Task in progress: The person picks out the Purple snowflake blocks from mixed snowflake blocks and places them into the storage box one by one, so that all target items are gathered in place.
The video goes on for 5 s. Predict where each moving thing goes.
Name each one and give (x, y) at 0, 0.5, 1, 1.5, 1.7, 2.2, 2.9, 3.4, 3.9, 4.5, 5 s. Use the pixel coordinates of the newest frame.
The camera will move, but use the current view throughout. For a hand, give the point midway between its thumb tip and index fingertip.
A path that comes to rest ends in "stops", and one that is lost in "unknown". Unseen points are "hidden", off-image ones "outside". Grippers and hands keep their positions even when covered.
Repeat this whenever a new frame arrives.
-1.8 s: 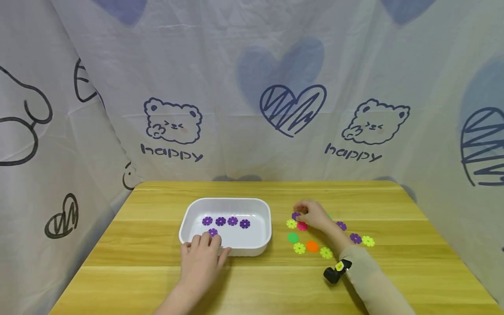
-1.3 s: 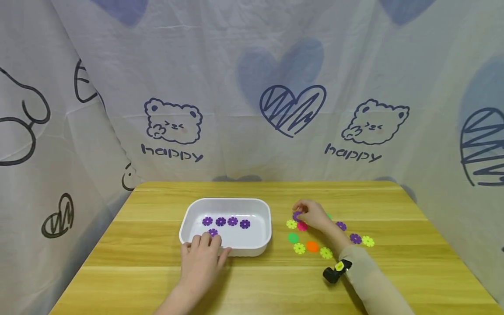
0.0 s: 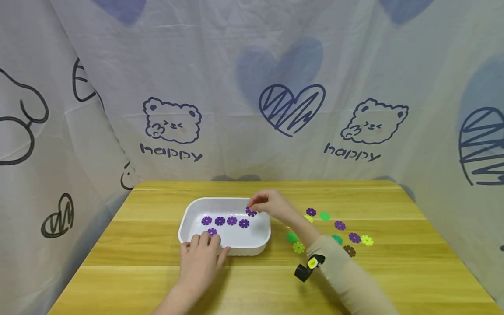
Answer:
purple snowflake block: (251, 211) (229, 224) (226, 233) stops
right hand: (248, 204) (229, 215) (229, 223) (238, 211) (248, 206) (276, 201) (304, 202) (304, 205) (304, 206) (306, 206) (304, 200)

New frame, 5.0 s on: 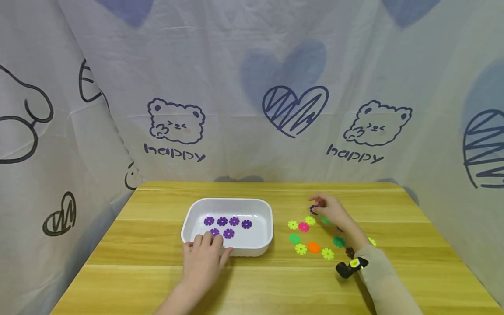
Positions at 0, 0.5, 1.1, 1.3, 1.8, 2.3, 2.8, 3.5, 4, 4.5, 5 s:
dark purple snowflake block: (314, 210) (295, 200) (258, 210) (252, 218) (244, 231) stops
right hand: (306, 201) (290, 195) (253, 204) (247, 211) (239, 223) (239, 222) (255, 211) (309, 206) (335, 209) (334, 220) (335, 218)

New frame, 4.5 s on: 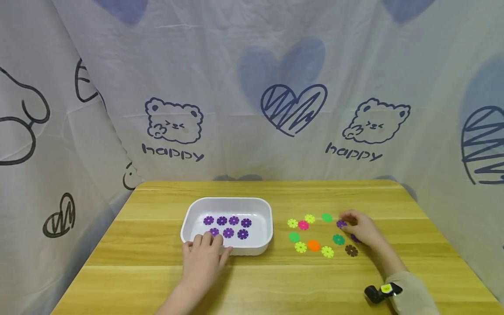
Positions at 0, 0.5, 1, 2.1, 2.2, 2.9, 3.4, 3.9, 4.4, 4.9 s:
purple snowflake block: (342, 224) (342, 223) (324, 205) (259, 210) (256, 213) (255, 223) (251, 229) stops
right hand: (333, 218) (334, 216) (318, 200) (255, 203) (252, 207) (249, 217) (244, 202) (266, 199) (316, 204) (349, 220)

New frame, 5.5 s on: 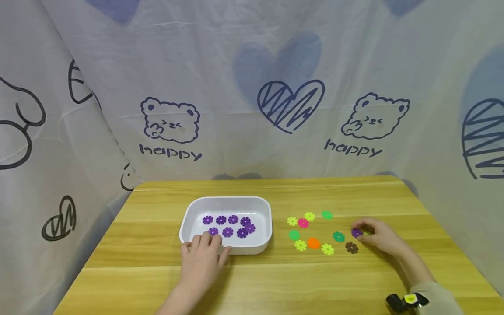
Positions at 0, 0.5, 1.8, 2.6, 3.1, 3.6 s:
purple snowflake block: (358, 233) (356, 229) (270, 192) (223, 220) (221, 227) (221, 227)
right hand: (347, 228) (346, 223) (267, 188) (224, 213) (222, 217) (236, 208)

